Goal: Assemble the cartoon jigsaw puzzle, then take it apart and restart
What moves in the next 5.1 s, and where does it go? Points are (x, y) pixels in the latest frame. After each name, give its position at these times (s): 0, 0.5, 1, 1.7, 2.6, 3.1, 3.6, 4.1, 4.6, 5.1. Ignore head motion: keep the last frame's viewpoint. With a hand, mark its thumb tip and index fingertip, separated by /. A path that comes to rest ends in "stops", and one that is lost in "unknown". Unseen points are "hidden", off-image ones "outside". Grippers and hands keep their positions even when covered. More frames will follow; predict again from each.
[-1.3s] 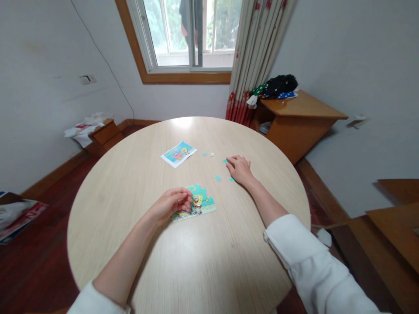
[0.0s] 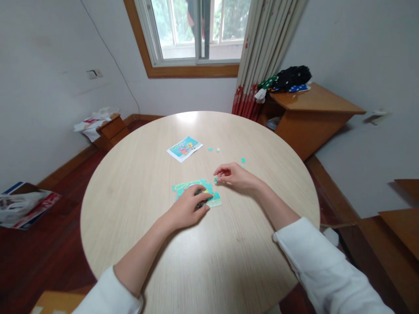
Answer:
teal puzzle piece: (216, 180) (213, 188) (212, 188) hidden hidden hidden hidden hidden hidden hidden
left hand: (209, 207)/(215, 199) (208, 213)/(217, 200) (208, 212)/(216, 199) (208, 210)/(215, 198) (167, 173)/(171, 175) (169, 174)/(173, 175) stops
right hand: (216, 182)/(214, 179) (214, 190)/(212, 192) (214, 189)/(211, 190) (214, 178)/(217, 178) (225, 176)/(223, 174) (225, 176)/(226, 173) (221, 172)/(221, 173) (221, 173)/(221, 172) (256, 154)/(249, 152) (244, 159)/(242, 156)

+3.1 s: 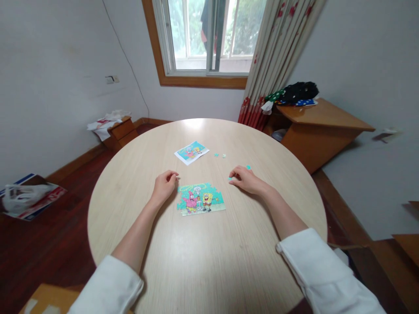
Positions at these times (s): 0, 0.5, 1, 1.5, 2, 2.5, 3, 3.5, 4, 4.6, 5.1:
teal puzzle piece: (249, 167) (249, 167) (249, 167) (249, 167) (249, 167) (250, 166) (220, 187) (218, 189) (219, 188) hidden hidden
left hand: (175, 175)/(178, 176) (176, 175)/(179, 177) (176, 176)/(180, 178) (176, 175)/(179, 177) (177, 175)/(179, 177) (177, 176)/(180, 178) (190, 189)/(183, 185) (190, 189)/(183, 185) (189, 189)/(184, 185) (183, 178)/(182, 182) (181, 175)/(180, 181)
right hand: (230, 181)/(230, 179) (226, 177)/(226, 178) (225, 178)/(226, 178) (261, 163)/(254, 160) (249, 166)/(247, 163) (248, 168)/(248, 165) (216, 187)/(215, 185) (216, 188)/(215, 187) (219, 188)/(215, 181) (241, 166)/(236, 166) (225, 181)/(225, 178)

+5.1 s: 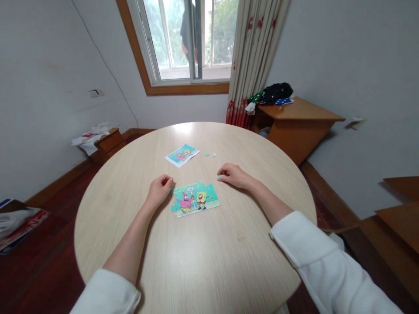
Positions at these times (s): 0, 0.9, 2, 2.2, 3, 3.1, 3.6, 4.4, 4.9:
teal puzzle piece: (219, 176) (208, 175) (206, 182) (205, 183) hidden hidden hidden hidden hidden
teal puzzle piece: (238, 170) (238, 170) (238, 170) (238, 170) (237, 170) (237, 170) (236, 169) (235, 168) (220, 169)
left hand: (173, 178)/(173, 184) (177, 182)/(175, 186) (181, 187)/(178, 189) (181, 187)/(178, 189) (178, 184)/(177, 188) stops
right hand: (218, 179)/(218, 177) (207, 178)/(207, 176) (205, 183)/(205, 183) (206, 183)/(206, 184) (223, 164)/(221, 166) (225, 165)/(222, 166) (236, 166)/(231, 167) (234, 171)/(236, 169) (219, 169)/(216, 166)

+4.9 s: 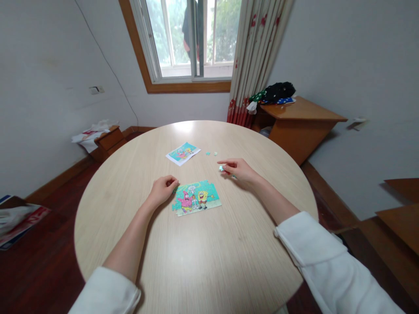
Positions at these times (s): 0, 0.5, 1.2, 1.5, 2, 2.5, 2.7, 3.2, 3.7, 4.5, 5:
teal puzzle piece: (221, 168) (214, 173) (210, 180) (210, 181) stops
right hand: (220, 167)/(217, 165) (212, 174)/(213, 173) (208, 181)/(210, 180) stops

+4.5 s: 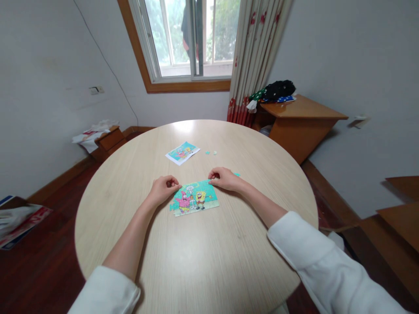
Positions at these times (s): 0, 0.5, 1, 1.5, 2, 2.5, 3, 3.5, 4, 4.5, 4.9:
cartoon jigsaw puzzle: (194, 197) (193, 197) (191, 198) (192, 198) (204, 196) (199, 201) stops
teal puzzle piece: (237, 175) (237, 175) (237, 175) (236, 176) (223, 168) (193, 187) (187, 187) (180, 198) stops
left hand: (182, 186)/(178, 187) (182, 186)/(178, 187) (174, 178)/(173, 184) (170, 194)/(173, 191) (184, 197)/(182, 194) (194, 189)/(193, 189) (191, 190)/(193, 186) (188, 198)/(179, 196) (186, 200)/(177, 198) (187, 202)/(182, 201) (187, 202)/(181, 201)
right hand: (209, 183)/(209, 181) (210, 181)/(209, 182) (232, 165)/(231, 166) (235, 178)/(237, 177) (222, 171)/(220, 169) (193, 190)/(195, 187) (195, 183)/(194, 179) (198, 185)/(194, 184) (199, 186)/(194, 185) stops

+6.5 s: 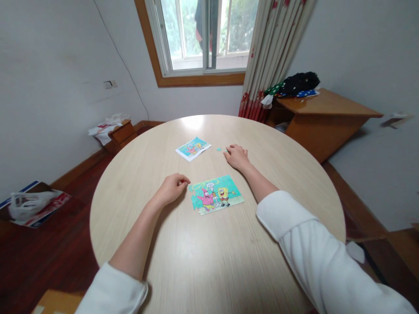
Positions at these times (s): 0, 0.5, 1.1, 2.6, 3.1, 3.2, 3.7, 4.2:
cartoon jigsaw puzzle: (215, 194) (216, 194) (214, 186) (216, 179) stops
pale whitish puzzle piece: (229, 151) (231, 151) (237, 156) (229, 194) stops
left hand: (186, 184)/(190, 185) (196, 200)/(197, 188) (205, 201)/(195, 200) (213, 197)/(215, 192) (213, 197)/(215, 193) (213, 197)/(215, 194) (201, 184)/(205, 184) (200, 189)/(209, 179)
right hand: (225, 152)/(224, 151) (228, 153)/(230, 151) (235, 151)/(237, 152) (228, 195)/(233, 198) (228, 196)/(235, 199) (224, 194)/(234, 196) (234, 154)/(234, 156) (221, 151)/(218, 150)

